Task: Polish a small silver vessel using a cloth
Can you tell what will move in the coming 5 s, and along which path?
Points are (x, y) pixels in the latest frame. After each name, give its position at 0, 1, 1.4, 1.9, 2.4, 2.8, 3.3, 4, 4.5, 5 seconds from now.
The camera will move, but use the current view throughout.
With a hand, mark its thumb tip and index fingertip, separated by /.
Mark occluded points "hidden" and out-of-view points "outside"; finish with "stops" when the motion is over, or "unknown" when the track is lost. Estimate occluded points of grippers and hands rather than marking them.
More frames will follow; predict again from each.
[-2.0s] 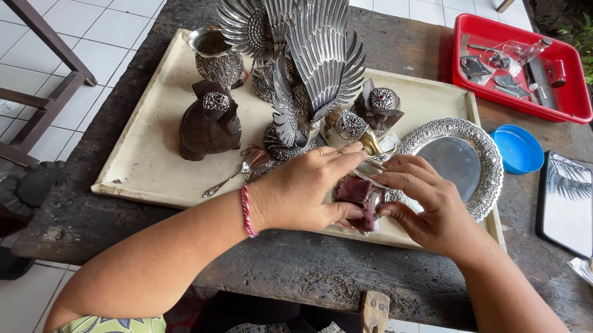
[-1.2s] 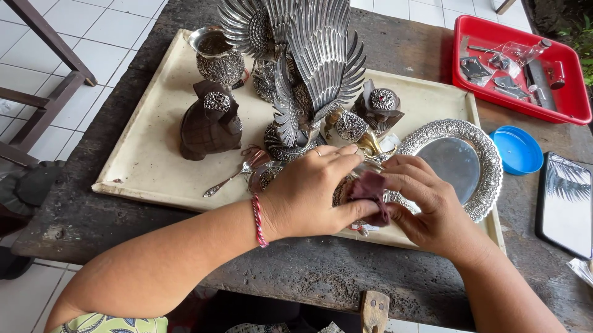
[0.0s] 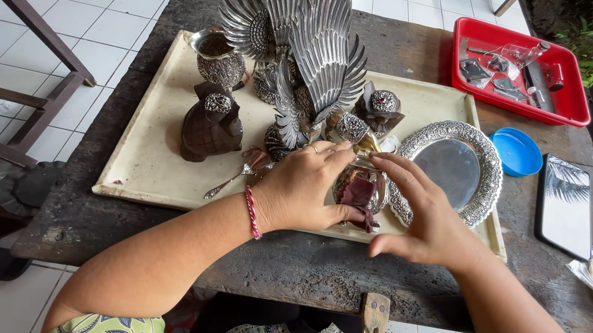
maroon polishing cloth: (359, 199) (370, 197) (373, 195) (373, 196) (374, 203) (376, 199) (382, 194) (378, 197) (367, 194) (363, 198)
left hand: (365, 224)/(354, 156) (346, 209)/(357, 171) (346, 213)/(356, 171) (348, 214)/(356, 171) (348, 220)/(358, 166) (348, 219)/(358, 164) (345, 220)/(354, 165) (371, 235)/(368, 171) (359, 232)/(360, 157) (359, 225)/(361, 159)
right hand: (372, 255)/(375, 161) (366, 228)/(373, 167) (367, 224)/(373, 170) (370, 223)/(373, 170) (381, 219)/(375, 171) (382, 217)/(376, 168) (390, 204)/(379, 167) (386, 217)/(384, 174) (372, 216)/(372, 171) (368, 222)/(370, 168)

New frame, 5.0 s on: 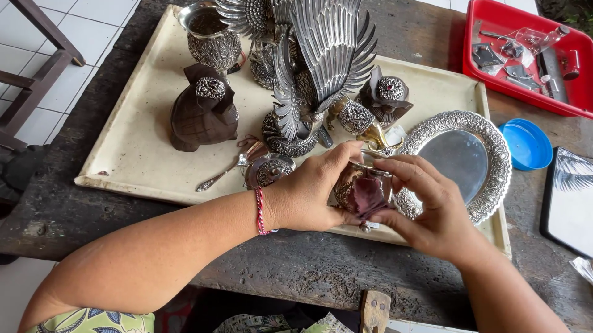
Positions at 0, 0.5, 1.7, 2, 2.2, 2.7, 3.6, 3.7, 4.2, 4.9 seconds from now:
maroon polishing cloth: (368, 195) (376, 194) (370, 195) (374, 198) (364, 195) (365, 195) (368, 205) (368, 205) (368, 204) (377, 206)
left hand: (362, 222)/(366, 153) (361, 229)/(364, 153) (361, 224)/(365, 153) (362, 227)/(367, 152) (367, 229)/(362, 166) (360, 228)/(366, 151) (357, 228)/(364, 165) (356, 227)/(364, 167) (360, 227)/(371, 153) (366, 233)/(378, 156)
right hand: (372, 220)/(376, 163) (382, 213)/(377, 166) (373, 219)/(376, 164) (381, 217)/(378, 167) (361, 218)/(376, 162) (371, 223)/(375, 168) (376, 221)/(375, 175) (377, 222)/(376, 174) (368, 227)/(374, 170) (383, 219)/(378, 171)

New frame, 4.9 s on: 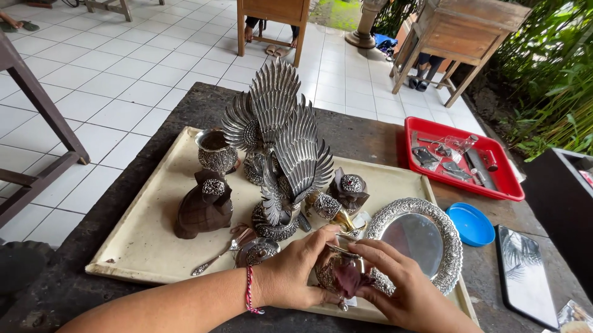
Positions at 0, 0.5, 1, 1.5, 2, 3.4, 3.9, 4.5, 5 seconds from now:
maroon polishing cloth: (349, 277) (346, 273) (340, 270) (344, 272) (344, 273) (352, 253) (351, 264) (347, 268) (344, 272)
left hand: (342, 303)/(344, 234) (341, 299)/(342, 229) (344, 299)/(343, 232) (344, 300)/(345, 228) (342, 299)/(344, 229) (349, 295)/(342, 237) (350, 295)/(344, 236) (347, 297)/(345, 224) (342, 291)/(342, 224)
right hand: (355, 289)/(347, 247) (353, 290)/(349, 244) (347, 296)/(347, 242) (348, 295)/(349, 243) (355, 290)/(351, 245) (353, 274)/(361, 253) (351, 288)/(360, 236) (359, 281)/(354, 245) (349, 287)/(352, 242)

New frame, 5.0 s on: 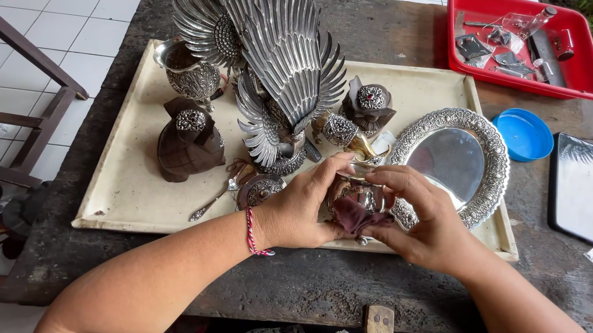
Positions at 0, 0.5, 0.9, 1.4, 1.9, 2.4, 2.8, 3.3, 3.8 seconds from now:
maroon polishing cloth: (357, 216) (355, 218) (356, 220) (363, 216) (360, 217) (352, 219) (354, 215) (356, 213) (366, 200)
right hand: (363, 232)/(368, 180) (363, 235)/(368, 181) (365, 232)/(367, 180) (377, 224)/(369, 181) (371, 229)/(367, 179) (356, 239)/(365, 178) (358, 238)/(366, 181) (362, 230)/(366, 183) (374, 212)/(371, 178)

